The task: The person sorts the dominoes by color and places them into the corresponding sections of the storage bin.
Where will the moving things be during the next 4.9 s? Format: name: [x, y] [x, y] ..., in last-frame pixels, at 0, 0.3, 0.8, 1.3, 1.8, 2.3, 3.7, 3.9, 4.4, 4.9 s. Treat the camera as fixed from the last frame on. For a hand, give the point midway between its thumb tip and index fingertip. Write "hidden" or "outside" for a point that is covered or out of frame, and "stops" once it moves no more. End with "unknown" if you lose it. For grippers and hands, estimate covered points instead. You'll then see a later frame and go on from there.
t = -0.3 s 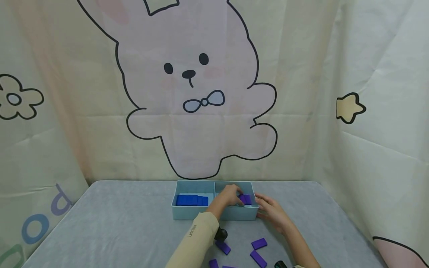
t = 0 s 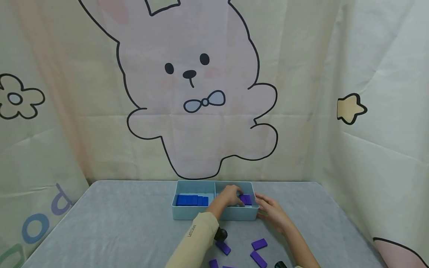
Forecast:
left hand: [247, 202] [247, 201] [248, 201] [246, 202] [242, 207] [239, 220] [233, 240] [231, 245] stops

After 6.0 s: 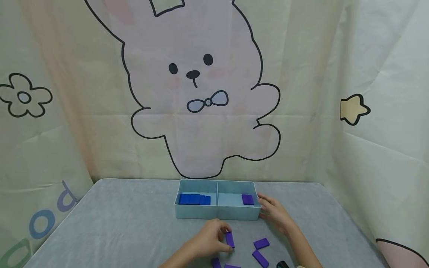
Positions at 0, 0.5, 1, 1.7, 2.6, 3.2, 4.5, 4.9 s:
purple domino: [229, 240] [231, 232] [234, 221] [237, 204] [237, 193] [238, 192] [239, 199] [239, 199]
left hand: [235, 244] [236, 236] [240, 224] [242, 206] [242, 196] [244, 195] [244, 202] [244, 200]

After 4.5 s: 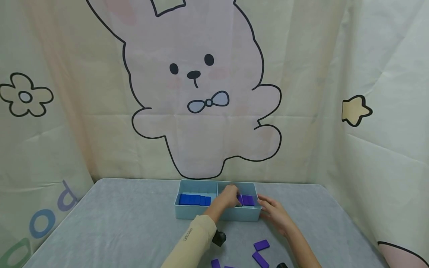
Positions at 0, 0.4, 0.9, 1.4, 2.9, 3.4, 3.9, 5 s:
left hand: [244, 203] [244, 201] [243, 201] [242, 200] [252, 203] [261, 227] [265, 240] [267, 248]

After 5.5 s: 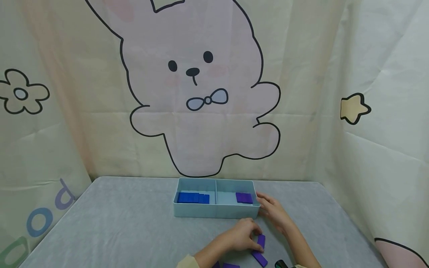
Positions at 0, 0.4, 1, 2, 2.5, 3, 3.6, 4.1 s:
purple domino: [261, 243] [261, 237] [262, 224] [255, 215] [248, 208] [239, 200] [232, 192] [234, 191]
left hand: [266, 245] [266, 240] [267, 229] [259, 217] [253, 210] [244, 202] [237, 195] [238, 193]

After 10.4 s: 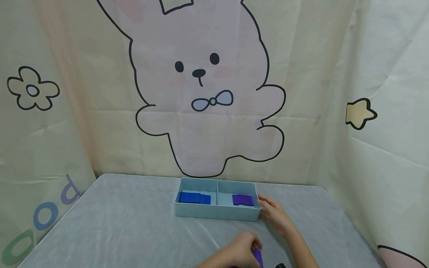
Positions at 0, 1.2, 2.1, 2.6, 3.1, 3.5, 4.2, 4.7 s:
purple domino: [258, 258] [256, 254] [251, 230] [244, 212] [235, 200] [232, 197] stops
left hand: [264, 261] [260, 258] [256, 233] [248, 215] [240, 203] [236, 200] stops

